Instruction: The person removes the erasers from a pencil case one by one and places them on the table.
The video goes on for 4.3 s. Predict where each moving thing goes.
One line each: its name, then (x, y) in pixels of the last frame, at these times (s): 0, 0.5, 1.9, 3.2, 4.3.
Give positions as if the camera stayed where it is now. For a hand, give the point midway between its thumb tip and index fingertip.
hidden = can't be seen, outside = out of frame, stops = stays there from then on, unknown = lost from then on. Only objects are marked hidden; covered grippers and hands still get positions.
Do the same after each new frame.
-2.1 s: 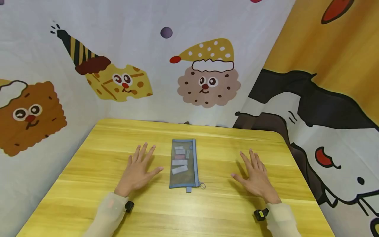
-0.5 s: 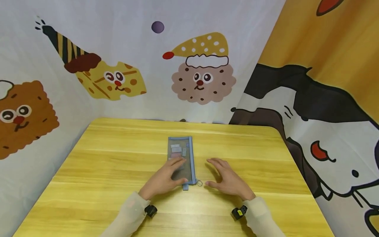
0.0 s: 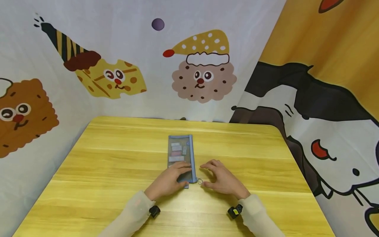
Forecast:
right hand: (202, 176) (199, 181) (199, 176) (198, 173) (197, 170)

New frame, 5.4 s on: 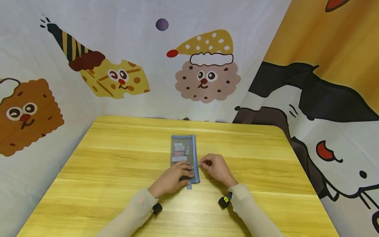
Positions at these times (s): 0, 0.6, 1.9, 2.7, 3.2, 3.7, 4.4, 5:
right hand: (200, 165) (200, 162) (200, 156) (200, 152) (200, 150) (200, 148) (199, 144) (199, 141)

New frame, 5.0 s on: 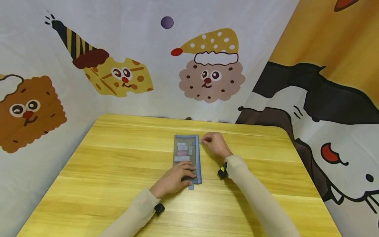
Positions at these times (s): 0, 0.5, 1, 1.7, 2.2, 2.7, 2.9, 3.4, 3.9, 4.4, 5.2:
right hand: (202, 141) (203, 139) (202, 136) (203, 137) (203, 138) (204, 143) (204, 146) (204, 153) stops

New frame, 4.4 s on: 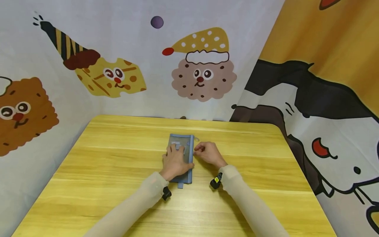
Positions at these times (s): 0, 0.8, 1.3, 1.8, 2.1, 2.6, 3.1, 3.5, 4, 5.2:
left hand: (190, 156) (190, 154) (189, 152) (184, 149) (181, 147) (178, 149) (177, 149) (172, 141) stops
right hand: (195, 152) (195, 153) (196, 152) (196, 153) (196, 153) (197, 153) (196, 153) (195, 152) (195, 151) (187, 149)

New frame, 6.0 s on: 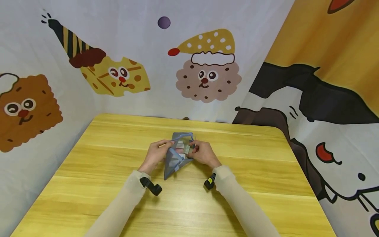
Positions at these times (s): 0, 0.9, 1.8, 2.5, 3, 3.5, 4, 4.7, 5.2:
small grey-green eraser: (187, 149) (188, 149) (203, 144) (219, 146) (220, 146) (220, 146) hidden hidden (220, 146)
right hand: (188, 151) (189, 151) (204, 145) (221, 147) (222, 148) (222, 146) (214, 144) (199, 144) (190, 149)

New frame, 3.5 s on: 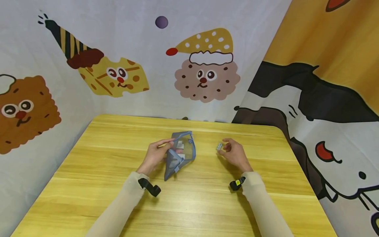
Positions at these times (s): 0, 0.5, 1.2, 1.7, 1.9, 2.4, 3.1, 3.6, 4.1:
right hand: (221, 146) (213, 143) (198, 144) (189, 149) (188, 151) (186, 156) stops

